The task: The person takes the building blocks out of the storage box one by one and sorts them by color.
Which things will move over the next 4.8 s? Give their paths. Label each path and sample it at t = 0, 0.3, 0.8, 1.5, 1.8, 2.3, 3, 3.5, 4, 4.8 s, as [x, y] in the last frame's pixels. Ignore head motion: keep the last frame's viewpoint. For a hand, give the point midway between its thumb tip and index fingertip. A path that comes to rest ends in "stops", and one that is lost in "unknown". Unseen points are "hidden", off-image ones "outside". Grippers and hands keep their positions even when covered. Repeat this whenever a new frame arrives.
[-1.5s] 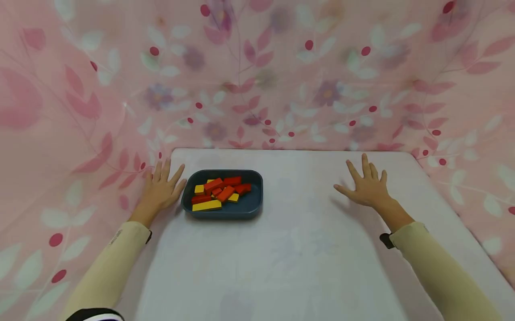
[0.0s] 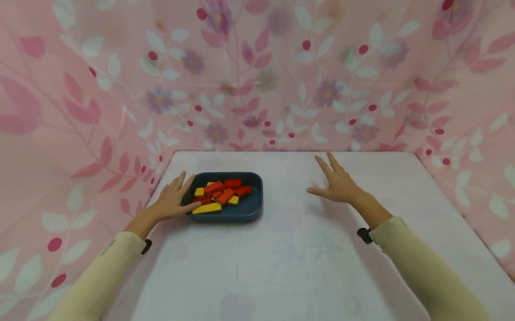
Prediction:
red rectangular block: [213, 187] [213, 187] [213, 187] [213, 187] [213, 187] [213, 191] [213, 193] [215, 184] [234, 166] [273, 164]
left hand: [196, 191] [202, 194] [202, 195] [200, 198] stops
right hand: [311, 174] [283, 173] [251, 173] [224, 179] [215, 186] [206, 192] [210, 198] [211, 188] [231, 169] [271, 167]

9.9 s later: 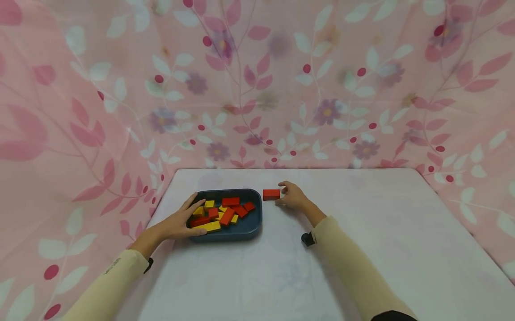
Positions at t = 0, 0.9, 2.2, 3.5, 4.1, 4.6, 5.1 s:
flat red rectangular block: [227, 217] [227, 217] [227, 216] [223, 215] [234, 208] [268, 187] [290, 181]
right hand: [275, 193] [248, 181] [220, 217] [219, 219] [232, 210] [265, 191] [287, 185]

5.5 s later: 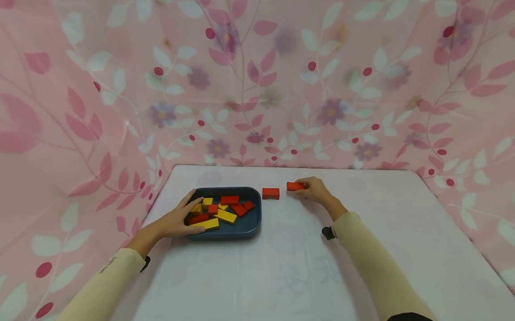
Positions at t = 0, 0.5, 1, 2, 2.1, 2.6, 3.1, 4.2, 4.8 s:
flat red rectangular block: [295, 186] [289, 193] [289, 194] stops

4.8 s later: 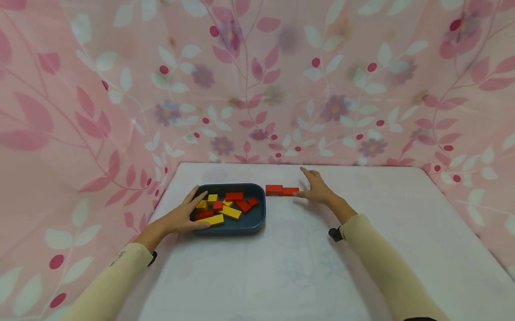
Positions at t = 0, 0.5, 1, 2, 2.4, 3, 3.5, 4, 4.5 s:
red rectangular block: [204, 215] [204, 215] [204, 215] [204, 215] [204, 215] [204, 215] [205, 216] [209, 207] [219, 194]
right hand: [296, 182] [283, 183] [267, 186] [226, 203] [213, 208] [204, 214] [205, 216] [209, 207] [217, 197]

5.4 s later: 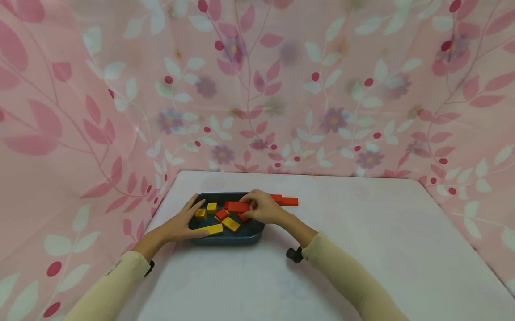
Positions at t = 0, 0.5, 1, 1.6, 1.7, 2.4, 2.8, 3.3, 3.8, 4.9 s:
red rectangular block: [239, 207] [256, 206] [266, 205] [284, 208] [287, 208] [313, 207] [317, 204] [313, 203] [310, 201] [307, 201]
right hand: [239, 210] [256, 209] [266, 209] [283, 211] [286, 212] [313, 210] [316, 207] [311, 206] [309, 203] [308, 204]

